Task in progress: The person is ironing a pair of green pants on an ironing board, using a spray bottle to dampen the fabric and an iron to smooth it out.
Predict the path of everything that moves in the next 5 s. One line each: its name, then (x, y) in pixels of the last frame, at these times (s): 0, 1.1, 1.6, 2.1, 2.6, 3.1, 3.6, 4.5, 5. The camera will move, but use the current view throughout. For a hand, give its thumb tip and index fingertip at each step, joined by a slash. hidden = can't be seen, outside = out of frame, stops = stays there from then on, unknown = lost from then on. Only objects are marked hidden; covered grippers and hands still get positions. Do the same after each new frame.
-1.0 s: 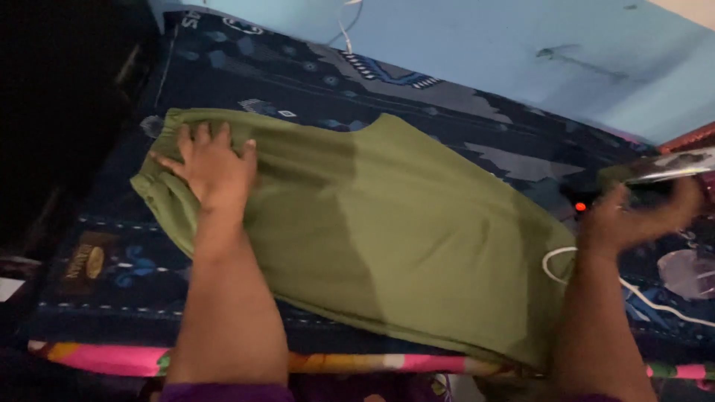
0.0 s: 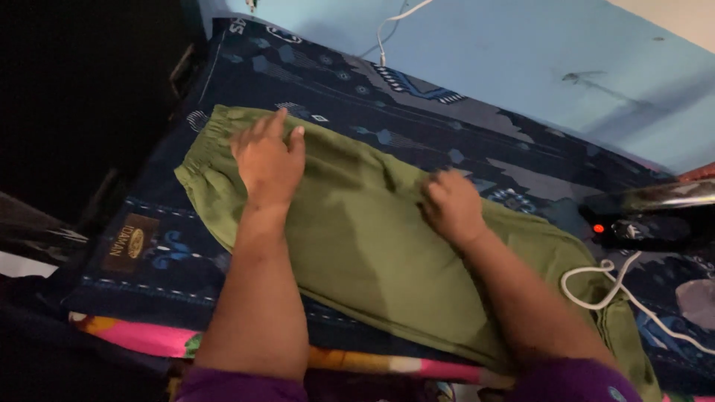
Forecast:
green pants: (385, 246) (389, 255) (392, 253) (395, 245) (404, 246) (404, 243) (412, 262) (360, 237) (361, 236)
left hand: (299, 130)/(283, 111) (297, 154)/(275, 130) (313, 157)/(295, 132) (429, 287)/(428, 249) (442, 368)/(444, 319) (439, 367)/(440, 316) (447, 398)/(457, 351) (261, 231)/(254, 241) (265, 229)/(255, 242)
right hand: (425, 197)/(430, 190) (396, 246)/(395, 197) (578, 353)/(598, 339) outside/(637, 392) outside/(633, 401) (624, 401)/(643, 371) (625, 326)/(626, 275) (492, 244)/(499, 240) (451, 318)/(456, 305)

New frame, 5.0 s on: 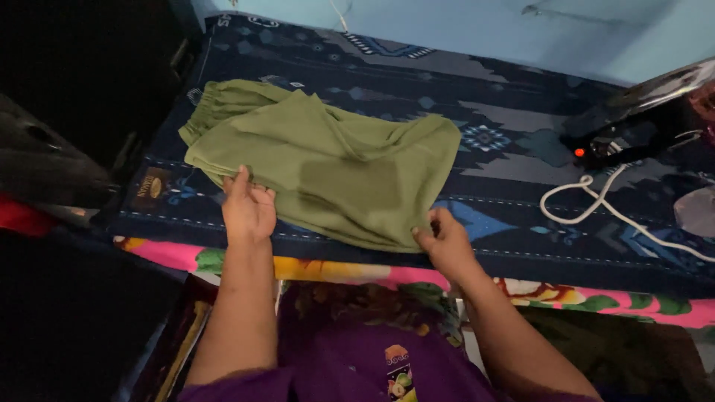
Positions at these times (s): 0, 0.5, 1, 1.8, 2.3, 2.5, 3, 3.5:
green pants: (330, 170) (362, 180) (388, 203) (390, 208) (390, 201) (392, 198) stops
left hand: (243, 165)/(238, 177) (286, 191)/(270, 187) (259, 206)/(226, 189) (363, 149)/(364, 140) (309, 120)/(310, 105) (310, 115)/(307, 95) (319, 122)/(293, 90) (293, 150)/(301, 125)
right hand: (414, 231)/(421, 222) (509, 238)/(520, 225) (534, 208)/(535, 204) (501, 165)/(496, 149) (502, 152)/(507, 140) (496, 159)/(500, 140) (505, 158)/(505, 139) (517, 156)/(512, 140)

